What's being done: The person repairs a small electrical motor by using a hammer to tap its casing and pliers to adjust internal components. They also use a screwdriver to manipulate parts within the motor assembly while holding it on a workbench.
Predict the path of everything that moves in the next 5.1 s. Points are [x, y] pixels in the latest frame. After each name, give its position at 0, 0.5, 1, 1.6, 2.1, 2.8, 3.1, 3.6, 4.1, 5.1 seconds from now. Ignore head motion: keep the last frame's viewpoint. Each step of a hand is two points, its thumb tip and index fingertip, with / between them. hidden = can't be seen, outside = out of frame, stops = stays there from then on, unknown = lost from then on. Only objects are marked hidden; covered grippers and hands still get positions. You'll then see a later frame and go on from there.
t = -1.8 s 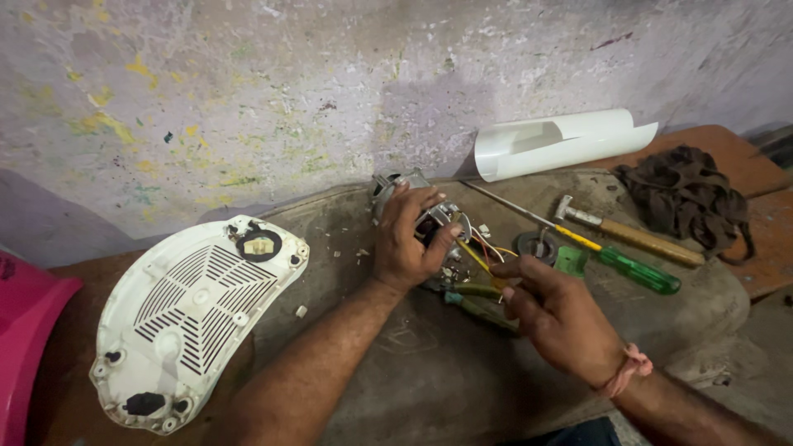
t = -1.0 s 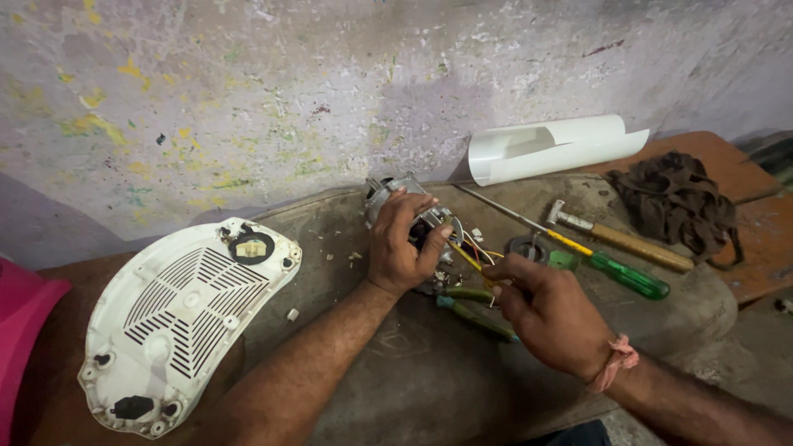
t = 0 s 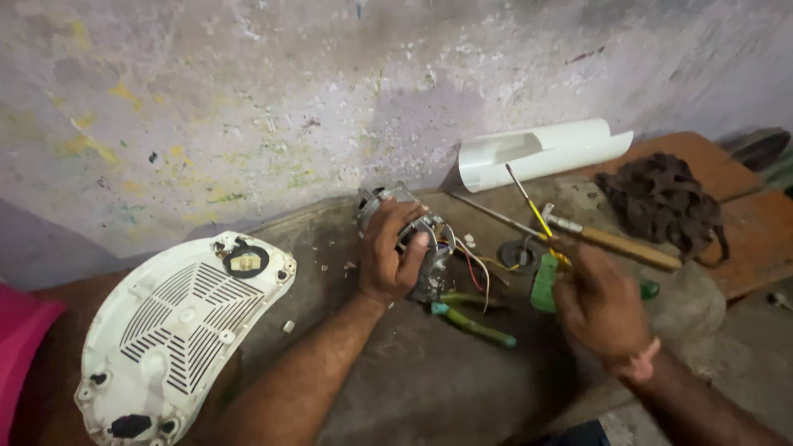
yellow-handled screwdriver: [544, 227] [486, 250] stops
green-handled pliers: [454, 308] [454, 308] [486, 319] [488, 314] [452, 268] [449, 263] [449, 261] [449, 260] [450, 259] [490, 266]
left hand: [421, 235]/[417, 207] [401, 231]/[401, 191] [391, 235]/[403, 190] [411, 239]/[399, 191] [418, 255]/[396, 203] [420, 257]/[396, 205] [420, 256]/[396, 205] [420, 253]/[397, 204] [404, 247]/[400, 201] [402, 227]/[378, 192]
right hand: [559, 280]/[544, 244] [482, 340]/[495, 314] [516, 342]/[505, 316] [506, 379]/[497, 365] [475, 306]/[447, 300] [477, 283]/[447, 295] [473, 280]/[451, 289] [474, 283]/[451, 288] [475, 278]/[454, 287] [487, 301]/[504, 256]

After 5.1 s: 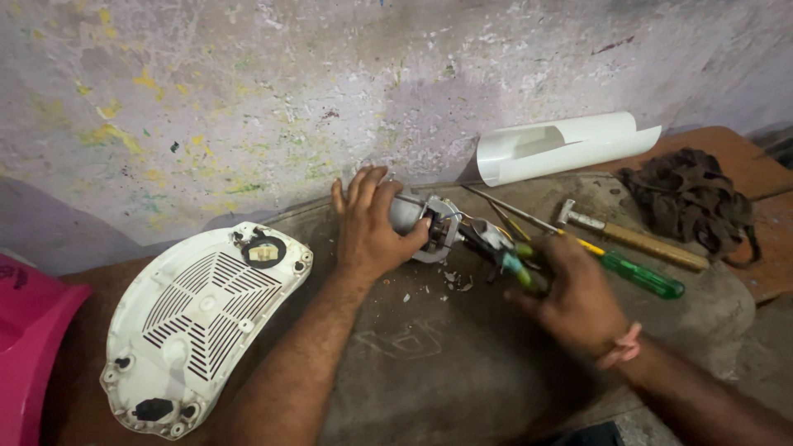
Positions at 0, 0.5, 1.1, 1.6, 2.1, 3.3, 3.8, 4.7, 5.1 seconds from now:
green-handled pliers: [513, 261] [508, 306] [509, 254] [503, 221] [477, 227] stops
left hand: [423, 220]/[399, 185] [422, 234]/[407, 200] [429, 229]/[411, 200] [437, 232]/[412, 199] [439, 232]/[411, 199] [441, 229]/[415, 200] [440, 230]/[436, 203] [449, 239]/[434, 172] [442, 244]/[396, 180]
right hand: [509, 298]/[528, 251] [490, 330]/[517, 298] [514, 299]/[511, 293] [533, 248]/[511, 224] [476, 266]/[487, 221] [501, 258]/[497, 229] [500, 260]/[487, 225] [506, 259]/[503, 198] [514, 254]/[505, 200]

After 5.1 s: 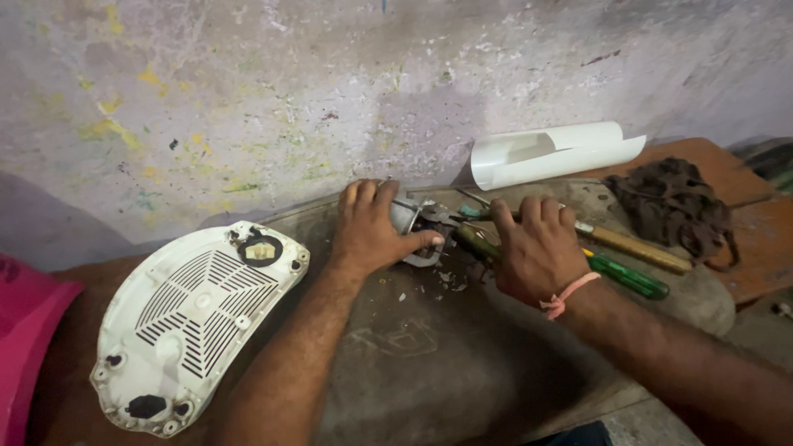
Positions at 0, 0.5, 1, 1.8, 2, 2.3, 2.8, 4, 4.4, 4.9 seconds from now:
left hand: [437, 243]/[392, 181] [440, 245]/[394, 181] [438, 241]/[396, 183] [437, 240]/[395, 184] [439, 242]/[396, 183] [440, 240]/[397, 183] [440, 238]/[398, 182] [443, 231]/[395, 178] stops
right hand: [508, 253]/[500, 200] [508, 250]/[501, 205] [512, 252]/[506, 209] [511, 245]/[504, 205] [509, 251]/[505, 202] [511, 247]/[507, 205] [509, 246]/[506, 201] [501, 267]/[488, 231] [500, 255]/[491, 222] [500, 262]/[494, 222]

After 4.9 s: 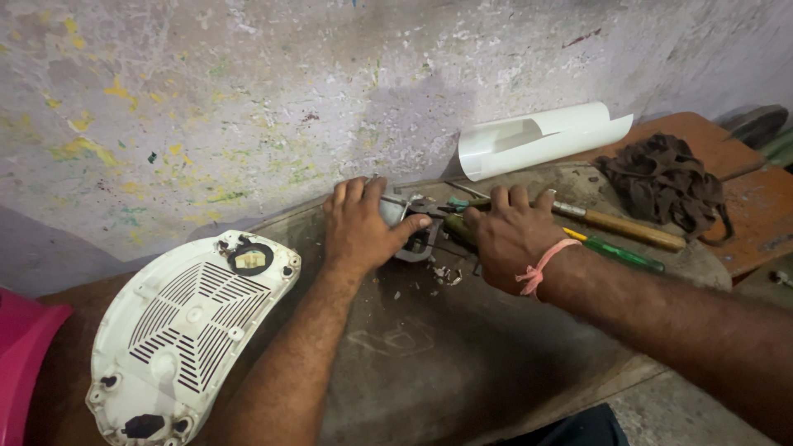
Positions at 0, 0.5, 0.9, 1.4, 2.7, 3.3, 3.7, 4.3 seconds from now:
green-handled pliers: [462, 217] [462, 217] [465, 218] [463, 215] [466, 214] [467, 215] [509, 255] [470, 300]
left hand: [426, 224]/[380, 181] [428, 225]/[381, 180] [428, 225]/[381, 182] [429, 221]/[380, 181] [413, 232]/[385, 175] [409, 231]/[388, 177] [405, 239]/[384, 179] [410, 250]/[386, 182]
right hand: [490, 255]/[482, 215] [487, 245]/[478, 208] [493, 241]/[494, 196] [485, 231]/[489, 187] [488, 235]/[487, 189] [489, 226]/[487, 189] [509, 288]/[525, 242] [477, 329]/[487, 286]

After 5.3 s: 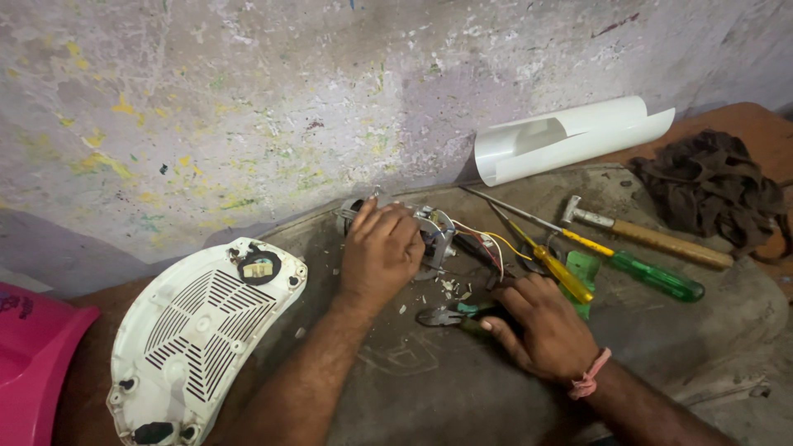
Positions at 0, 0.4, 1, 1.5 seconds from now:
left hand: [411, 230]/[413, 223] [420, 227]/[411, 210] [391, 232]/[369, 186] [380, 227]/[374, 197]

